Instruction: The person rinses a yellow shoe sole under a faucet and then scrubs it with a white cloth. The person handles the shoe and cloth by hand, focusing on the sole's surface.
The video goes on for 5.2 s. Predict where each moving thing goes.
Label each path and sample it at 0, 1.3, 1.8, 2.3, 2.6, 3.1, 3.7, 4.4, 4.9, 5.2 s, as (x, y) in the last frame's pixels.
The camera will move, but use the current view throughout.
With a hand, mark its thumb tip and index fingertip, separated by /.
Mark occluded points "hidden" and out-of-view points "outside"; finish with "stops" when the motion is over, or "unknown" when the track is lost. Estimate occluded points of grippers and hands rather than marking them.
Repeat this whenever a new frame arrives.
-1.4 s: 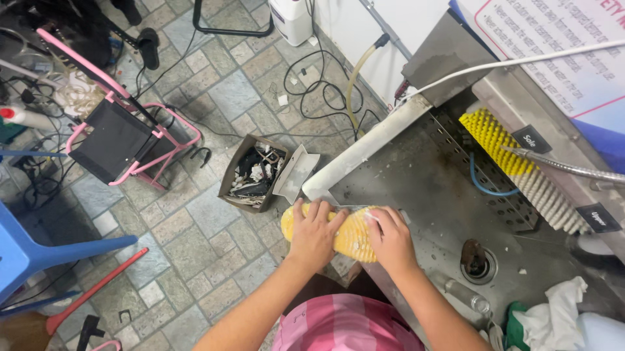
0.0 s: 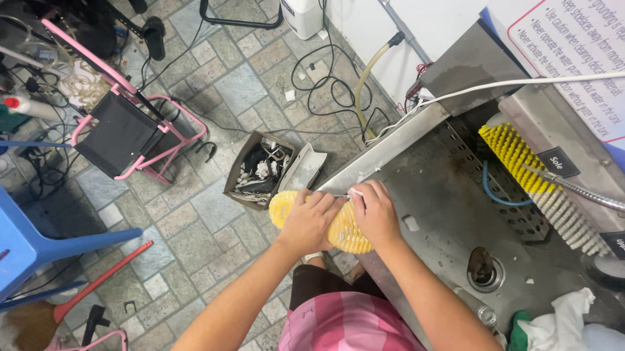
shoe with yellow ribbed sole: (322, 221) (325, 218) (343, 213) (338, 206) (336, 206) (331, 210) stops
small worn grayish-white cleaning scrap: (353, 193) (368, 204) (405, 205) (386, 233) (386, 233) hidden hidden hidden hidden hidden
small white cleaning pad: (411, 223) (411, 223) (409, 218) (408, 215) (405, 215) (375, 197) (360, 182) (370, 210) (372, 212) (364, 185)
left hand: (332, 238)/(343, 198) (332, 235)/(346, 195) (360, 253)/(355, 189) (356, 190)/(357, 182) (354, 189)/(355, 184) (376, 228)/(352, 185) (378, 229)/(352, 193) stops
right hand: (354, 193)/(356, 190) (367, 205)/(372, 200) (404, 202)/(405, 200) (410, 225)/(418, 212) (400, 216)/(411, 205) (376, 208)/(379, 186) (366, 186)/(368, 180) (375, 214)/(378, 208) (380, 215)/(383, 208) (371, 188)/(373, 182)

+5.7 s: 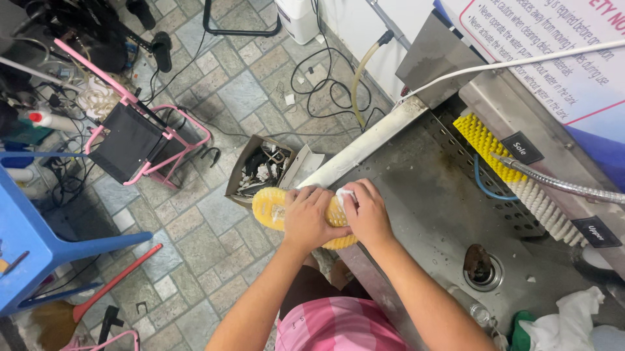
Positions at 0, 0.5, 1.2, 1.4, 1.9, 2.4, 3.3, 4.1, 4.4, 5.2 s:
small white cleaning pad: (345, 195) (350, 208) (349, 202) (343, 194) (356, 205) (363, 218) (357, 200) (359, 197) (379, 222) (364, 225)
left hand: (354, 229)/(332, 197) (354, 228)/(329, 196) (354, 230)/(329, 198) (353, 229)/(329, 198) (355, 229)/(328, 197) (355, 227)/(329, 195) (355, 228)/(329, 196) (355, 230)/(329, 198) (353, 220)/(328, 200) (341, 197)/(330, 207)
right hand: (346, 195)/(348, 188) (353, 213)/(356, 207) (352, 204)/(352, 195) (345, 195)/(347, 187) (354, 211)/(357, 200) (362, 219)/(369, 213) (357, 205)/(365, 199) (357, 200)/(364, 194) (376, 223)/(375, 213) (363, 229)/(363, 217)

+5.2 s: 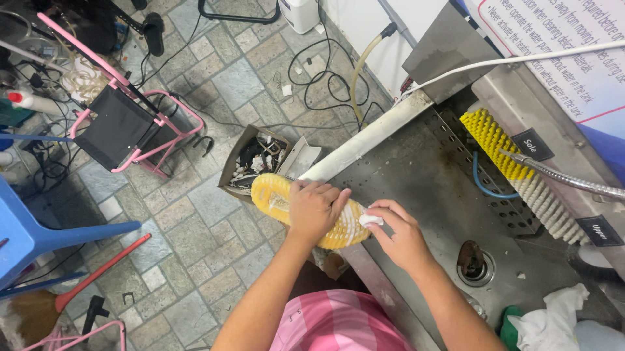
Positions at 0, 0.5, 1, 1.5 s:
small white cleaning pad: (370, 220) (365, 203) (361, 206) (363, 207)
right hand: (369, 224)/(369, 212) (361, 205)/(364, 197) (359, 207)/(361, 199) (360, 210)/(361, 202)

